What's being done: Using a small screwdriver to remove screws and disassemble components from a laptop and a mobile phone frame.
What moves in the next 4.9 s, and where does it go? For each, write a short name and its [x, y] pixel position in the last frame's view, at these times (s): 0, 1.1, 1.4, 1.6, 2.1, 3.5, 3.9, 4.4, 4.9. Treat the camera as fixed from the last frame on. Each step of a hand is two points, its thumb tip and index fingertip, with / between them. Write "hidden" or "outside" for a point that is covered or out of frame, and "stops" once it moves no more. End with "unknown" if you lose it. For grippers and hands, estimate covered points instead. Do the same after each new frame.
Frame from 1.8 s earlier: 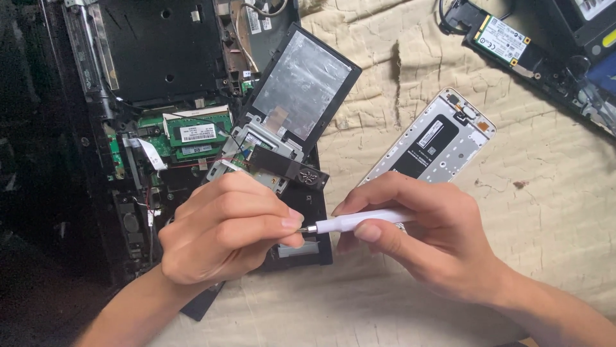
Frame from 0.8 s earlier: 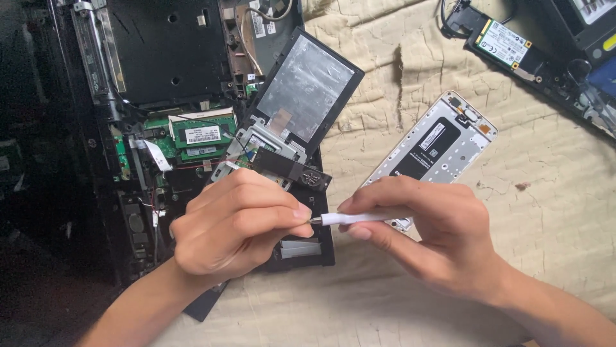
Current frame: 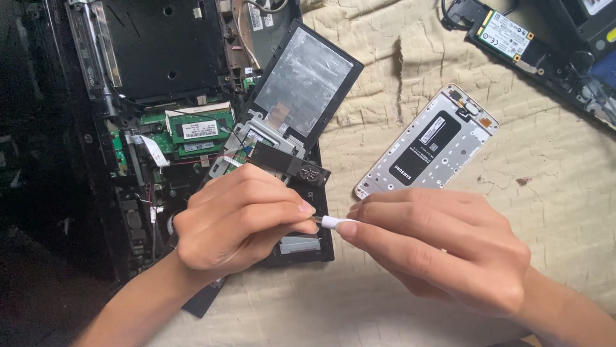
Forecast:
small white screwdriver: [337, 224] [535, 145] [532, 146] [531, 146] [535, 144] [351, 241] [358, 247] [360, 248] [354, 237]
left hand: [318, 216]/[307, 210] [292, 197]/[281, 191] [296, 194]/[288, 190] [297, 195]/[288, 190] [294, 193]/[287, 187] [342, 231]/[338, 225] [337, 234]/[319, 228] [317, 221]/[297, 218] [325, 220]/[318, 216]
right hand: [350, 235]/[343, 229] [527, 147]/[521, 145] [524, 145]/[519, 144] [522, 149]/[516, 143] [525, 147]/[523, 142] [363, 257]/[361, 241] [368, 261]/[370, 245] [365, 260]/[372, 242] [359, 243]/[367, 230]

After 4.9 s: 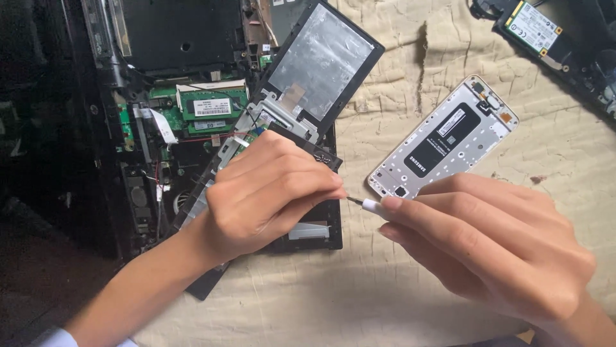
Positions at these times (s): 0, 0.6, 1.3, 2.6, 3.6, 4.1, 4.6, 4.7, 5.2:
small white screwdriver: [375, 207] [368, 209] [366, 218] [399, 213] [571, 152] [562, 161] [551, 157] [552, 155] [566, 158]
left hand: [344, 189]/[337, 183] [343, 205]/[342, 194] [343, 212]/[338, 202] [350, 212]/[347, 201] [358, 279]/[334, 170] [357, 265]/[333, 159] [353, 261]/[333, 159] [353, 261]/[332, 158] [347, 245]/[327, 172]
right hand: [380, 214]/[391, 199] [372, 217]/[380, 199] [371, 236]/[381, 207] [388, 231]/[383, 202] [525, 150]/[530, 160] [517, 158]/[521, 172] [536, 157]/[537, 146] [530, 150]/[535, 130] [538, 140]/[543, 121]

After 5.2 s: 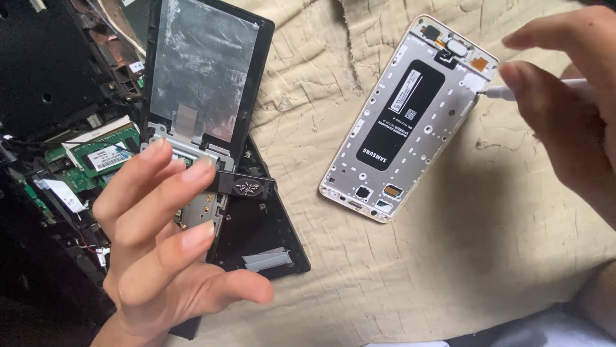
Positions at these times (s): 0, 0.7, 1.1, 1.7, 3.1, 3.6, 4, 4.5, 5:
small white screwdriver: [558, 87] [540, 91] [503, 86] [472, 69] [516, 73] [525, 63] [508, 65] [514, 75] [532, 60]
black plastic strip holding screws: [236, 185] [236, 185] [236, 185] [236, 185] [236, 185] [236, 185] [236, 185] [236, 185] [249, 198]
left hand: [277, 289]/[206, 227] [237, 290]/[198, 227] [221, 307]/[188, 231] [218, 299]/[208, 222] [234, 277]/[246, 226] [234, 266]/[244, 226] [148, 241]/[155, 231] [138, 241]/[151, 217] [166, 252]/[183, 236]
right hand: [515, 72]/[519, 41] [526, 87]/[514, 40] [525, 88]/[505, 42] [505, 75]/[484, 37] [511, 72]/[514, 76] [515, 72]/[512, 27] [513, 61]/[488, 66] [494, 89]/[490, 55] [513, 61]/[494, 55]

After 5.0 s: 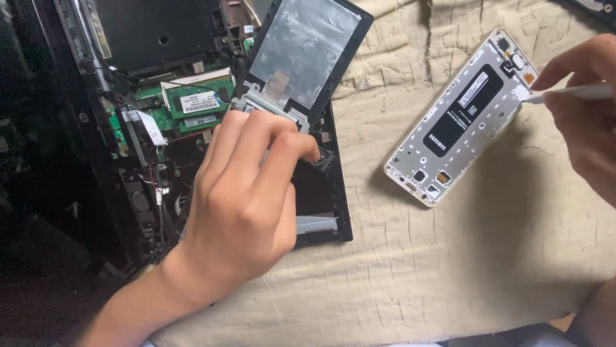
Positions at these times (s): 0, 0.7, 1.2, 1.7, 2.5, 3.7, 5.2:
small white screwdriver: [576, 93] [372, 169] [348, 173] [351, 171] [356, 168] [332, 167] [353, 168]
black plastic strip holding screws: [321, 157] [305, 171] [309, 179] [308, 176] [311, 176] stops
left hand: [279, 168]/[310, 151] [281, 137]/[287, 129] [279, 136]/[291, 126] [280, 136]/[290, 126] stops
right hand: [559, 93]/[546, 84] [363, 188]/[359, 160] [348, 187]/[341, 166] [348, 185]/[341, 163] [350, 181]/[343, 160] [347, 180]/[337, 159] [350, 177]/[347, 158]

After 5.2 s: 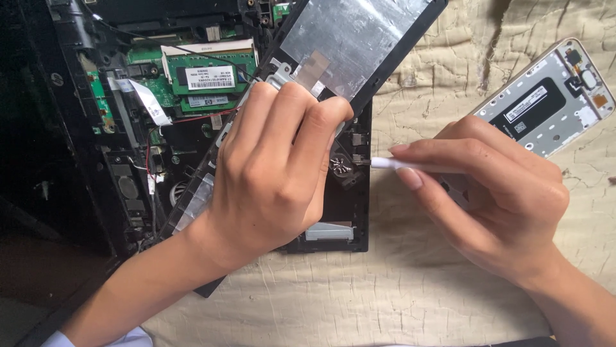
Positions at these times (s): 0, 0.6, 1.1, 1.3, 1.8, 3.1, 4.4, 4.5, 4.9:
small white screwdriver: [409, 165] [392, 174] [398, 170] [397, 174] [383, 174] [368, 175] [441, 174] [449, 168] [458, 190]
black plastic strip holding screws: [340, 163] [338, 162] [337, 162] [337, 162] [336, 163] [335, 159] [332, 116] stops
left hand: [323, 114]/[343, 106] [321, 113]/[342, 104] [318, 116]/[341, 106] [318, 116]/[342, 106] [320, 116]/[342, 105] [319, 114]/[341, 103] [333, 151]/[358, 150] [376, 180]/[385, 177] [397, 191]/[416, 186]
right hand: [402, 173]/[404, 151] [392, 183]/[392, 160] [396, 177]/[400, 155] [395, 181]/[398, 159] [387, 181]/[386, 161] [381, 184]/[375, 164] [450, 182]/[449, 162] [460, 177]/[461, 162] [470, 203]/[468, 193]

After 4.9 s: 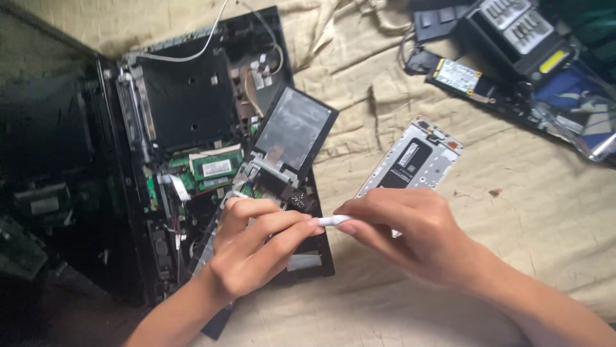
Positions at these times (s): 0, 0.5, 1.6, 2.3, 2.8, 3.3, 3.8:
small white screwdriver: [339, 221] [357, 239] [394, 244] [364, 277] [346, 277] stops
laptop palm rest panel with foil backing: [262, 175] [262, 175] [262, 175] [265, 192] [266, 201] stops
tiny silver screw: hidden hidden [355, 237] [340, 267] [331, 271] stops
left hand: [311, 227]/[315, 221] [323, 239]/[324, 232] [315, 244]/[302, 238] [326, 269]/[317, 266] stops
right hand: [346, 226]/[344, 221] [362, 246]/[355, 232] [394, 249]/[391, 234] [371, 292]/[374, 270] [358, 295]/[358, 274] stops

